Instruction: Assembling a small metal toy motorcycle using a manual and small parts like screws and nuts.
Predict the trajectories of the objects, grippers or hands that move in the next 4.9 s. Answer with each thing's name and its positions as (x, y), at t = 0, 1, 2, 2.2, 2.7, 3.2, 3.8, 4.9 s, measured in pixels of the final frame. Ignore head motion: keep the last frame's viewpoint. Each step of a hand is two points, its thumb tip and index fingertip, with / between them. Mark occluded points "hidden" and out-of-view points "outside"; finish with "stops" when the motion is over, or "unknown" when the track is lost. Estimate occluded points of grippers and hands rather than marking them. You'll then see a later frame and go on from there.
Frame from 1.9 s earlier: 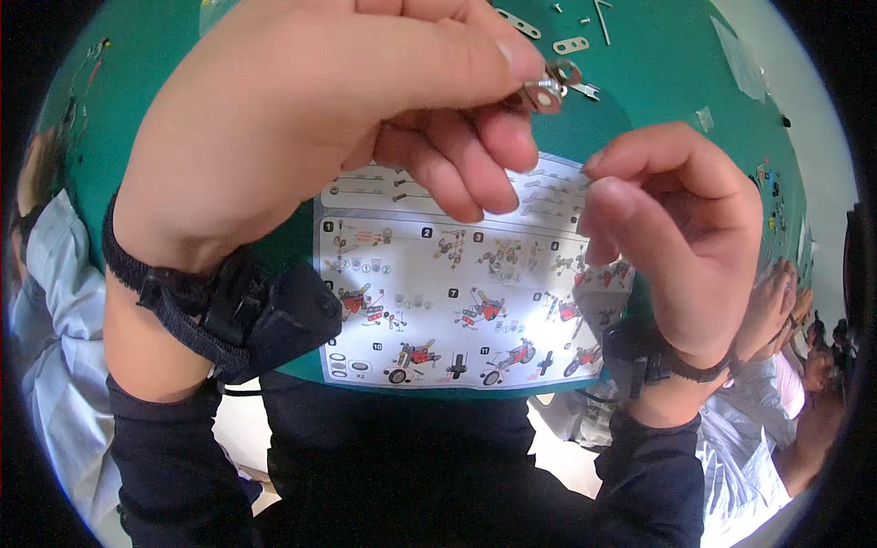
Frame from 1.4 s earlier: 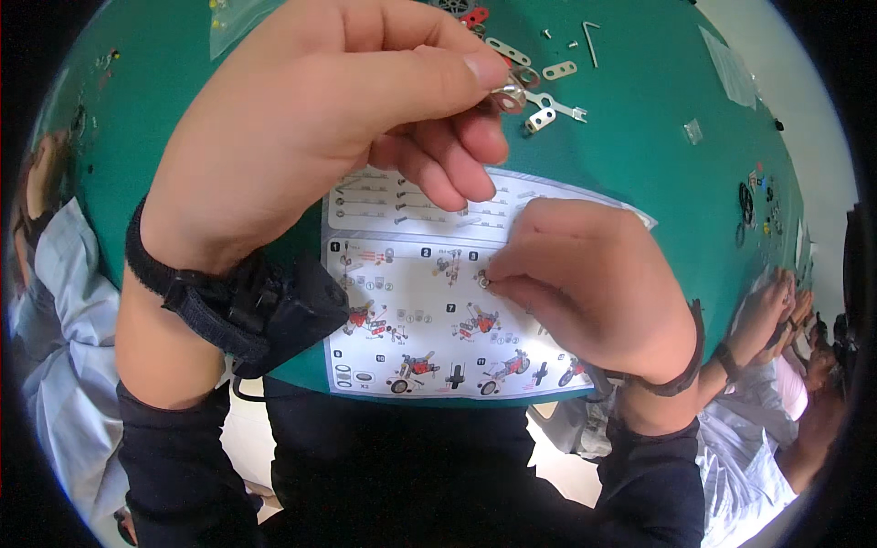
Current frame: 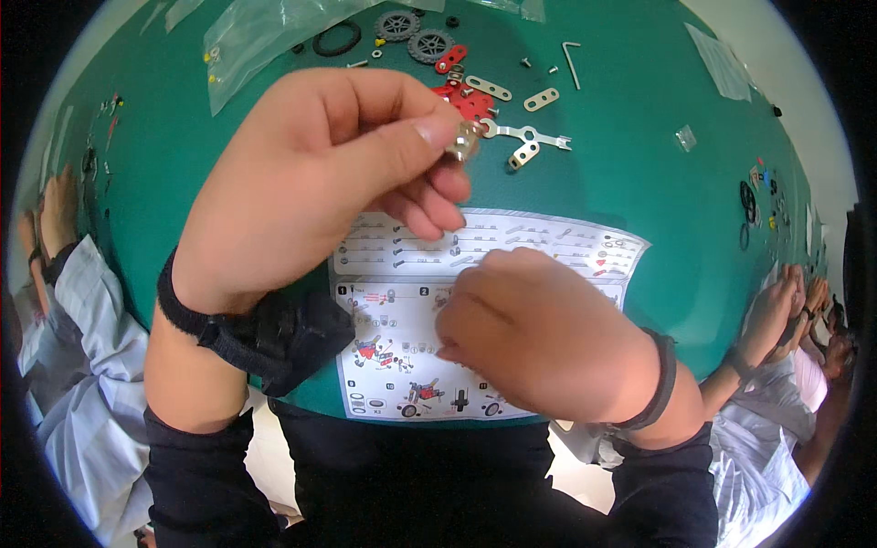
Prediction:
metal U-bracket assembly with screw: (465, 141) (503, 242) (552, 221) (559, 235) (570, 295) (570, 314) (566, 288) (555, 243)
small silver nut: hidden (513, 267) (570, 209) hidden hidden hidden hidden hidden
left hand: (451, 115)/(454, 147) (490, 240)/(492, 252) (529, 203)/(524, 203) (529, 221)/(521, 207) (561, 275)/(542, 261) (564, 315)/(550, 298) (568, 278)/(555, 291) (510, 284)/(507, 219)
right hand: (467, 353)/(473, 338) (529, 271)/(522, 255) (574, 208)/(554, 210) (582, 235)/(565, 221) (552, 321)/(607, 280) (539, 341)/(594, 322) (562, 299)/(575, 288) (566, 296)/(558, 243)

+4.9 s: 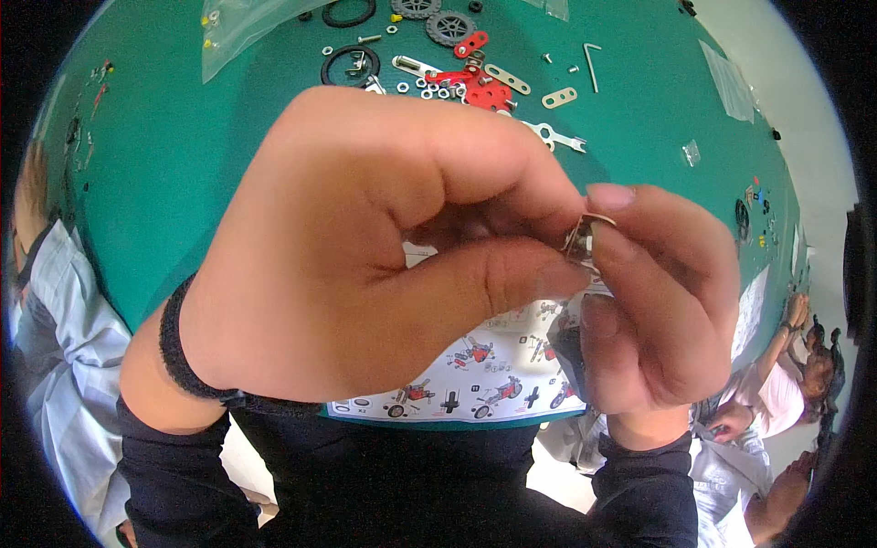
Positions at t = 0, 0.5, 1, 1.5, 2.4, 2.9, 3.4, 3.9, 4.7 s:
metal U-bracket assembly with screw: (584, 240) (577, 282) (564, 256) (534, 218) (548, 247) (552, 252) (549, 258) (550, 254) (544, 248)
left hand: (536, 278)/(539, 210) (543, 335)/(526, 290) (517, 242)/(516, 245) (515, 200)/(529, 220) (537, 234)/(540, 269) (521, 226)/(509, 260) (523, 224)/(520, 256) (524, 220)/(521, 253) (515, 226)/(515, 256)
right hand: (588, 294)/(586, 240) (579, 287)/(577, 284) (566, 273)/(558, 265) (563, 255)/(535, 228) (565, 306)/(577, 251) (567, 289)/(579, 225) (564, 285)/(573, 231) (569, 282)/(571, 223) (567, 262)/(556, 224)

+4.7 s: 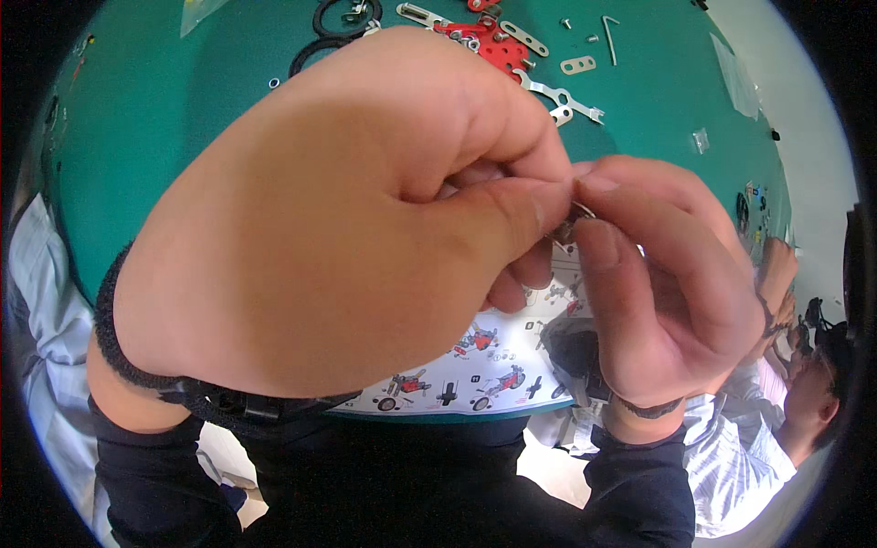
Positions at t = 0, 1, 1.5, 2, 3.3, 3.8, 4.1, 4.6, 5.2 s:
metal U-bracket assembly with screw: (574, 221) (586, 214) stops
left hand: (545, 192)/(538, 228) (557, 169)/(552, 199) (552, 172)/(551, 204) (561, 171)/(552, 201) (568, 170)/(569, 205) (573, 165)/(573, 202) (572, 162)/(579, 202) (558, 173)/(549, 197) (562, 158)/(566, 194)
right hand: (595, 238)/(590, 193) (604, 247)/(607, 191) (591, 243)/(598, 193) (600, 244)/(604, 193) (609, 224)/(608, 183) (615, 253)/(616, 204) (607, 231)/(615, 179) (601, 249)/(605, 188) (608, 228)/(615, 176)

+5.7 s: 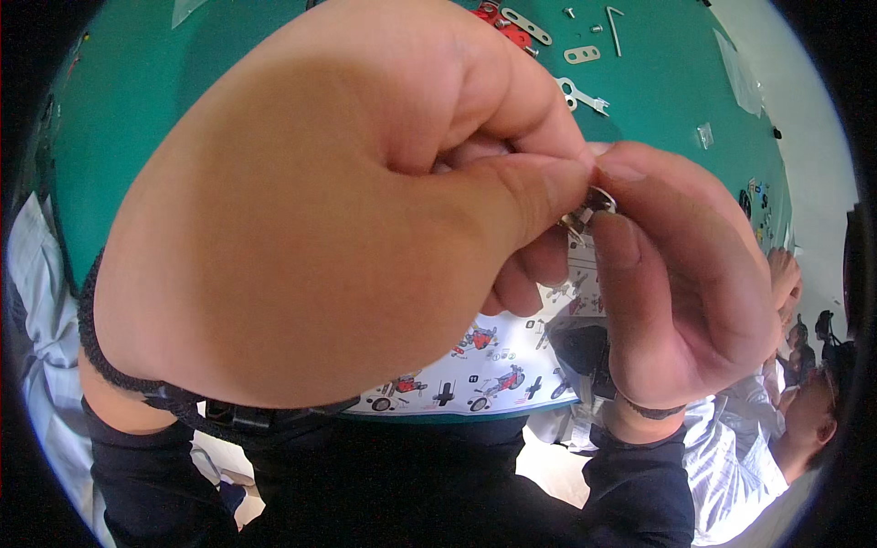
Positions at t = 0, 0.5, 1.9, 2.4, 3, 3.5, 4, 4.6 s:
left hand: (565, 155)/(558, 191) (566, 157)/(567, 199) (561, 177)/(566, 200) (573, 180)/(554, 204) (564, 178)/(557, 198) unknown
right hand: (597, 225)/(599, 179) (621, 215)/(633, 179) (598, 243)/(609, 199) (621, 236)/(629, 184) (611, 239)/(629, 184) (616, 246)/(626, 180) (624, 251)/(648, 195) (610, 246)/(624, 190)

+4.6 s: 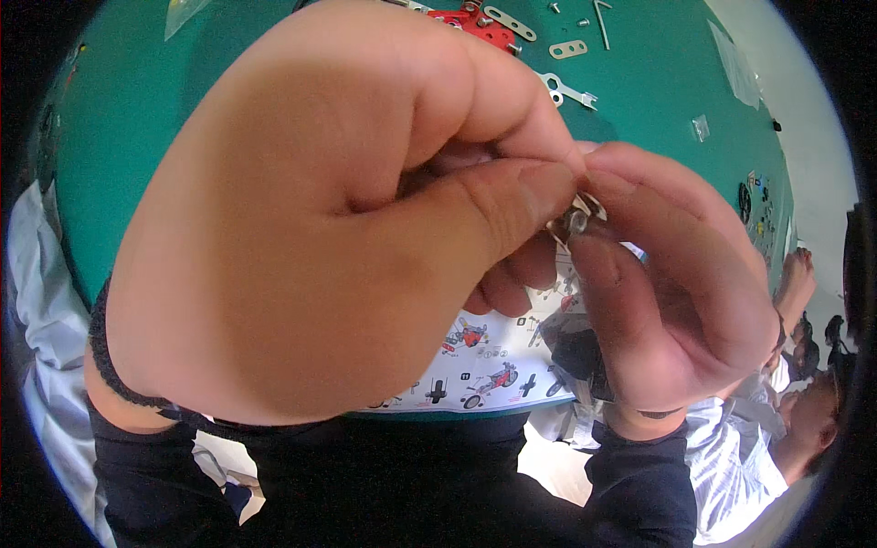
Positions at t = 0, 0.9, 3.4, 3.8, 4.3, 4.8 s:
metal U-bracket assembly with screw: (577, 216) (586, 218) (607, 198) (610, 208) (619, 198) (625, 162)
small silver nut: (577, 221) (588, 223) (606, 201) (614, 199) hidden hidden
left hand: (544, 174)/(537, 191) (552, 169)/(536, 198) (556, 144)/(548, 160) (578, 141)/(556, 169) (613, 147)/(577, 196) (635, 138)/(619, 164)
right hand: (598, 246)/(611, 186) (600, 254)/(623, 191) (623, 237)/(641, 169) (616, 237)/(631, 155) (621, 212)/(616, 179) (642, 208)/(638, 152)

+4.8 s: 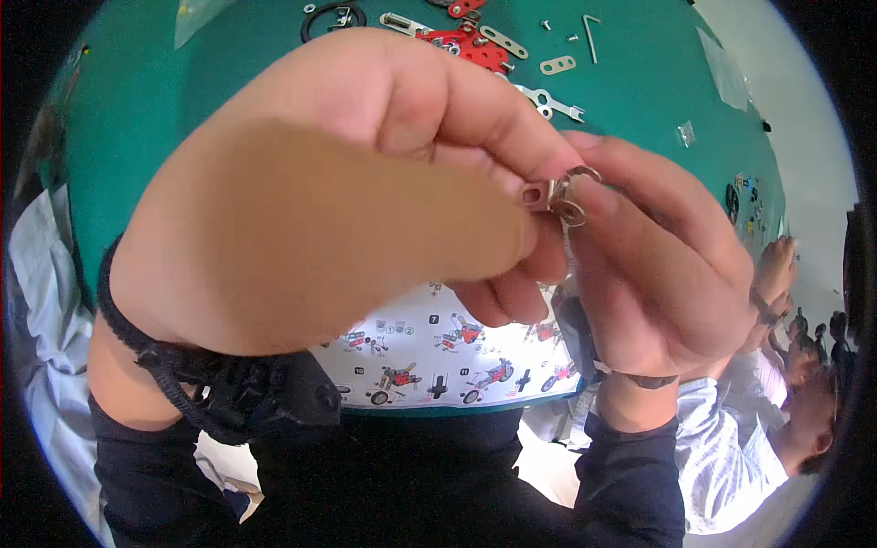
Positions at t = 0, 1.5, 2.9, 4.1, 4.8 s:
metal U-bracket assembly with screw: (560, 196) (575, 219) (516, 238) (573, 173) (581, 179)
left hand: (561, 180)/(558, 197) (507, 209)/(556, 163) (466, 251)/(517, 184) (544, 221)/(547, 149) (512, 192)/(578, 141)
right hand: (582, 234)/(574, 186) (584, 246)/(602, 205) (556, 266)/(552, 232) (609, 200)/(542, 156) (602, 192)/(540, 150)

